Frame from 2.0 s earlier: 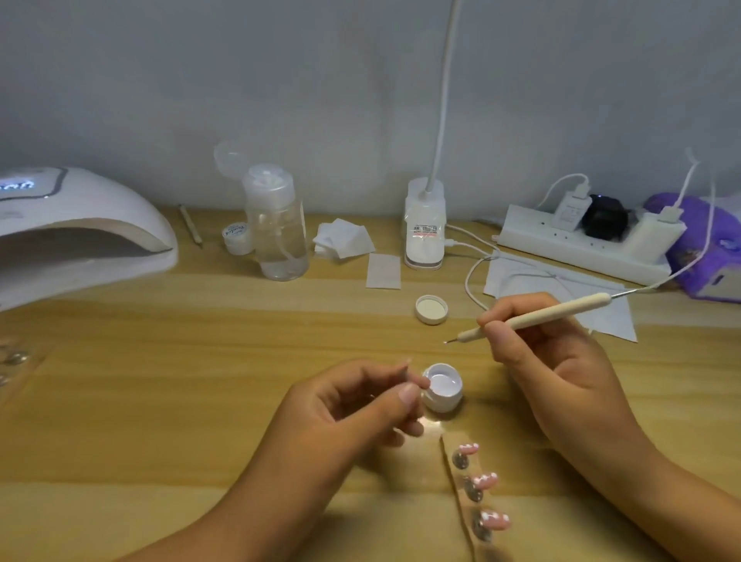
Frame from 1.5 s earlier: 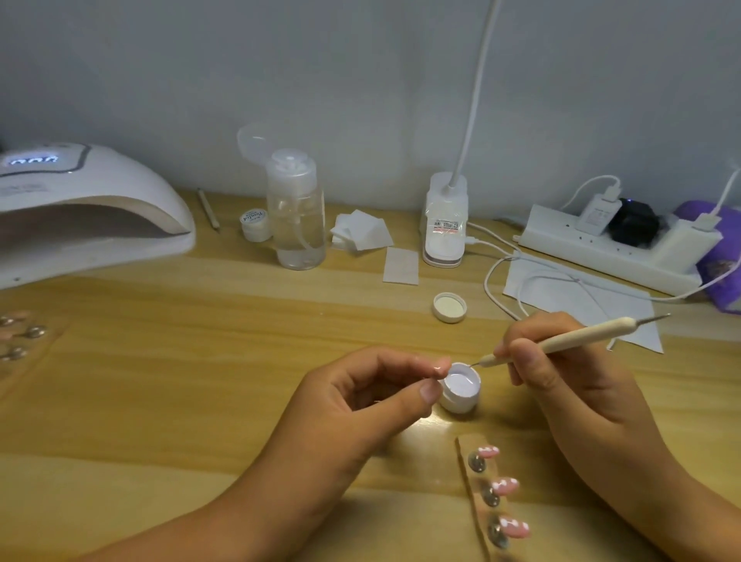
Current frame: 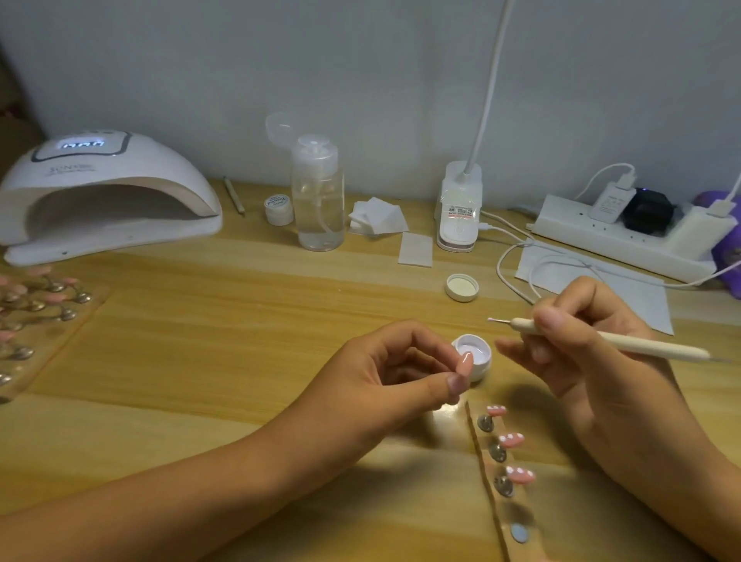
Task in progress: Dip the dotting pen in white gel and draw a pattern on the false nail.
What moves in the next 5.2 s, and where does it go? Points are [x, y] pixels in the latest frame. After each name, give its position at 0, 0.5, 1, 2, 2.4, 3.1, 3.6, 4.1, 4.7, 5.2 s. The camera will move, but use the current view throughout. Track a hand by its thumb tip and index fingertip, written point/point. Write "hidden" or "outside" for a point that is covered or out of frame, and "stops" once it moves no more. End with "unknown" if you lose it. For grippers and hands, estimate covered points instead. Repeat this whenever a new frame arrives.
cream double-ended dotting pen: [609, 341] [608, 362] [604, 363] [600, 364] [599, 363] [597, 361] [602, 289] [536, 315] [621, 347] [607, 364]
pink false nail on metal stand: [464, 365] [475, 377] [477, 381] [476, 382] [475, 381] [476, 383] [471, 369] [451, 343] [464, 360] [473, 369]
left hand: [472, 386]/[471, 374] [478, 399]/[476, 388] [477, 401]/[478, 390] [475, 400]/[475, 390] [479, 400]/[476, 391] [478, 401]/[474, 391] [471, 390]/[475, 379] [456, 361]/[465, 353] [468, 383]/[477, 366] [466, 384]/[473, 378]
right hand: [537, 332]/[558, 337] [528, 346]/[556, 362] [523, 346]/[552, 363] [518, 348]/[549, 365] [520, 347]/[544, 362] [513, 349]/[546, 365] [529, 305]/[513, 295] [494, 340]/[475, 335] [531, 341]/[552, 333] [511, 351]/[554, 363]

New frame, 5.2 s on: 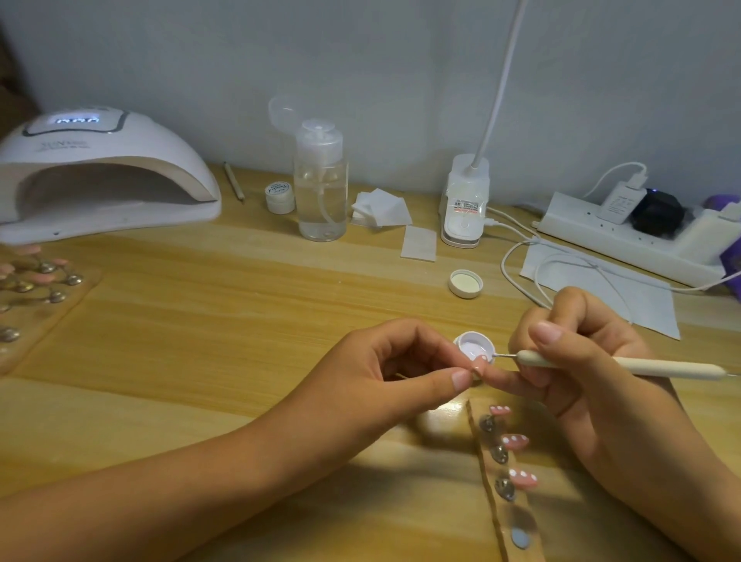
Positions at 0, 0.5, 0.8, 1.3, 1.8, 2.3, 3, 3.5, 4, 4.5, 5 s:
cream double-ended dotting pen: [621, 366] [616, 368] [613, 371] [613, 369] [610, 368] [609, 368] [575, 295] [551, 308] [629, 345] [616, 367] [611, 372]
pink false nail on metal stand: [478, 366] [478, 370] [478, 370] [479, 369] [478, 369] [479, 370] [470, 351] [461, 341] [469, 354] [475, 363] [476, 365]
left hand: [471, 382]/[478, 376] [471, 385]/[477, 380] [475, 387]/[473, 379] [473, 386]/[478, 379] [474, 387]/[478, 380] [477, 384]/[476, 380] [464, 371]/[472, 367] [460, 358]/[469, 350] [469, 375]/[474, 363] [472, 383]/[477, 372] [473, 387]/[478, 376]
right hand: [519, 349]/[563, 363] [528, 346]/[559, 365] [526, 352]/[553, 369] [526, 349]/[555, 367] [524, 349]/[550, 366] [522, 351]/[550, 366] [524, 317]/[504, 309] [505, 333]/[482, 321] [548, 318]/[575, 336] [538, 347]/[565, 368] [535, 350]/[551, 365]

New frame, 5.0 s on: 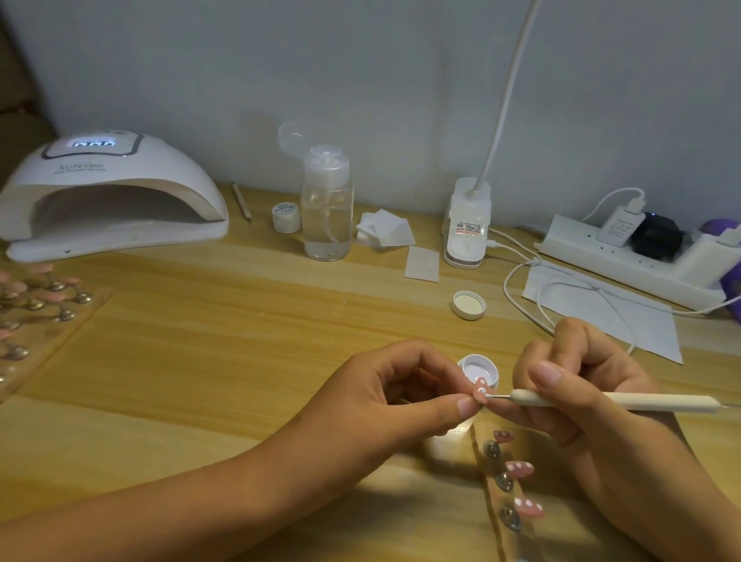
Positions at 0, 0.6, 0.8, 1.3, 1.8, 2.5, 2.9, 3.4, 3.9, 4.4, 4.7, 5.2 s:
cream double-ended dotting pen: [615, 401] [614, 402] [612, 403] [612, 405] [611, 405] [610, 405] [613, 404] [613, 404] [625, 375] [623, 359] [622, 361] hidden
pink false nail on metal stand: [480, 390] [480, 391] [480, 391] [480, 391] [480, 390] [479, 390] [480, 390] [480, 390] [478, 383] outside outside [543, 555]
left hand: [477, 412]/[482, 401] [478, 413]/[480, 401] [479, 413]/[481, 401] [479, 411]/[479, 401] [477, 411]/[481, 401] [479, 410]/[482, 402] [480, 412]/[480, 402] [477, 412]/[481, 402] [474, 405]/[477, 388] [552, 556]/[536, 547] outside unknown
right hand: [539, 378]/[555, 391] [542, 383]/[560, 397] [534, 383]/[557, 397] [526, 388]/[563, 401] [537, 382]/[556, 396] [529, 384]/[553, 398] [524, 386]/[558, 397] [523, 385]/[556, 396] [545, 347]/[577, 368] [551, 323]/[575, 348] [546, 325]/[571, 348] unknown

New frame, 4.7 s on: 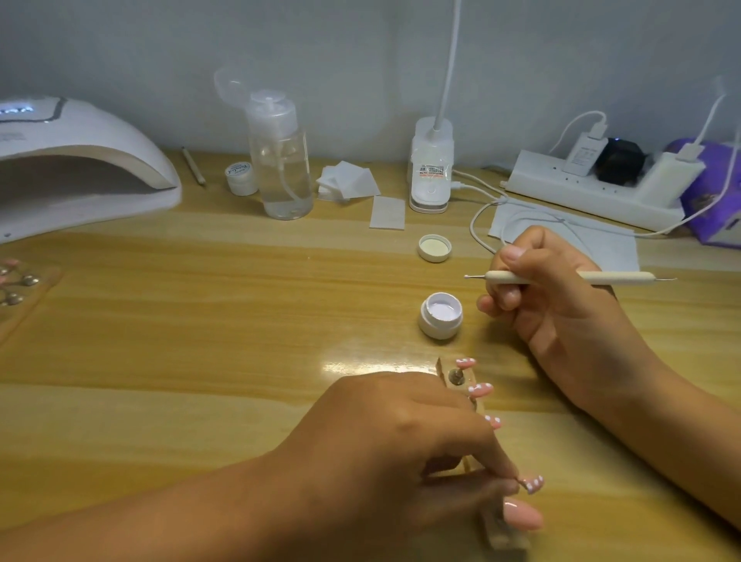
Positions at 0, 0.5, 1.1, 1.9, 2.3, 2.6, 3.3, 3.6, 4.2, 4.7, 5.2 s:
cream double-ended dotting pen: [572, 277] hidden hidden [500, 260] [545, 238] [586, 285] [574, 301] [570, 301] [567, 304] stops
pink false nail on metal stand: [530, 483] [501, 461] stops
large pink false nail on metal stand: [520, 515] hidden hidden [390, 265] [418, 296] [436, 318] [449, 340] stops

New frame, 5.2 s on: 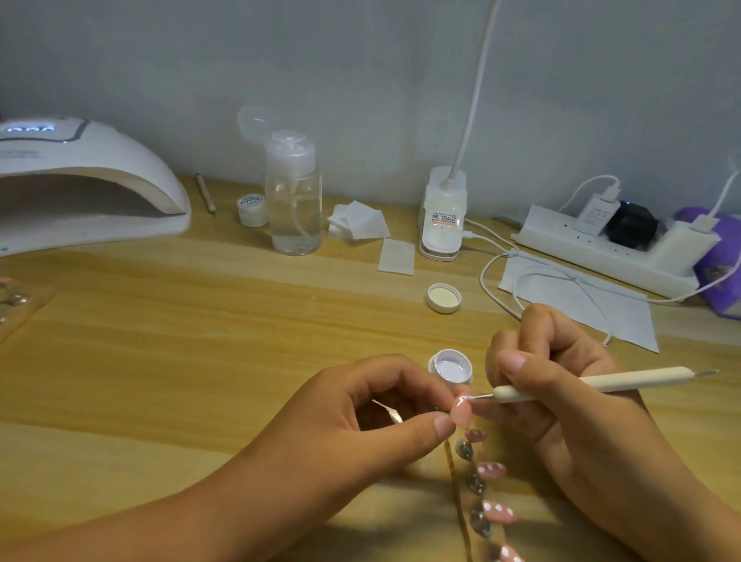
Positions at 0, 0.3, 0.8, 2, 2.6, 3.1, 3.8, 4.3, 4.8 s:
cream double-ended dotting pen: [594, 384] [591, 382] [595, 378] [593, 381] [585, 293] [519, 322] [598, 379] [593, 385] [588, 389]
large pink false nail on metal stand: [461, 411] [460, 410] [462, 411] [464, 414] [450, 382] [418, 345] [458, 406] stops
left hand: [464, 432]/[461, 422] [460, 436]/[463, 425] [462, 433]/[464, 422] [469, 430]/[464, 423] [452, 408]/[457, 391] [423, 361]/[435, 349] [460, 423]/[463, 412] [458, 427]/[467, 415] [459, 430]/[468, 418]
right hand: [504, 366]/[538, 386] [497, 377]/[535, 383] [510, 356]/[545, 377] [511, 370]/[542, 385] [531, 311]/[505, 299] [461, 345]/[454, 353] [524, 359]/[554, 379] [512, 369]/[547, 384] [511, 373]/[546, 393]

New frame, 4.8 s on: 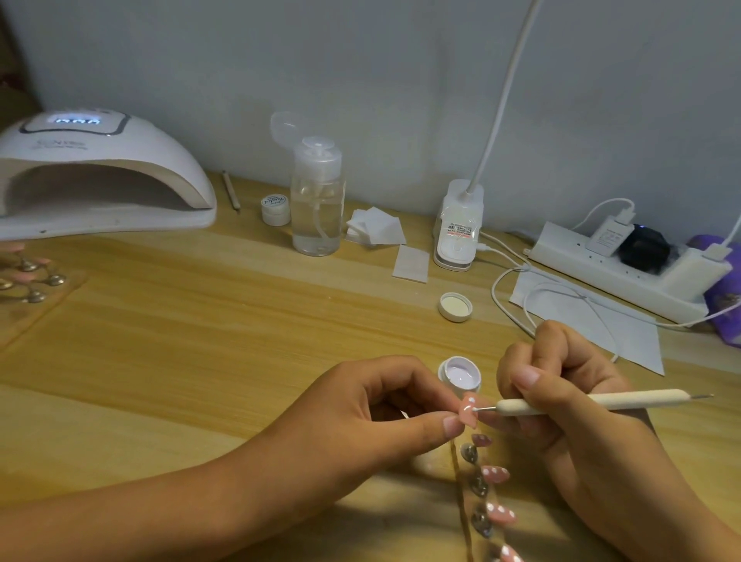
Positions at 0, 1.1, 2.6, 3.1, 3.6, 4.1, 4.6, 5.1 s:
cream double-ended dotting pen: [594, 402] [591, 401] [582, 357] [542, 347] [557, 341] [622, 396] [602, 406] [600, 407]
large pink false nail on metal stand: [468, 411] [467, 410] [459, 388] [440, 360] [443, 366] [461, 399] [465, 406] [467, 408]
left hand: [468, 432]/[478, 422] [466, 434]/[476, 423] [460, 412]/[469, 399] [439, 379]/[454, 366] [451, 385]/[459, 372] [464, 416]/[470, 410] [464, 428]/[469, 422] [463, 427]/[467, 422]
right hand: [521, 382]/[553, 403] [512, 387]/[542, 396] [520, 346]/[506, 325] [481, 359]/[466, 363] [489, 347]/[478, 356] [534, 375]/[554, 385] [487, 386]/[544, 404] [510, 396]/[494, 385]

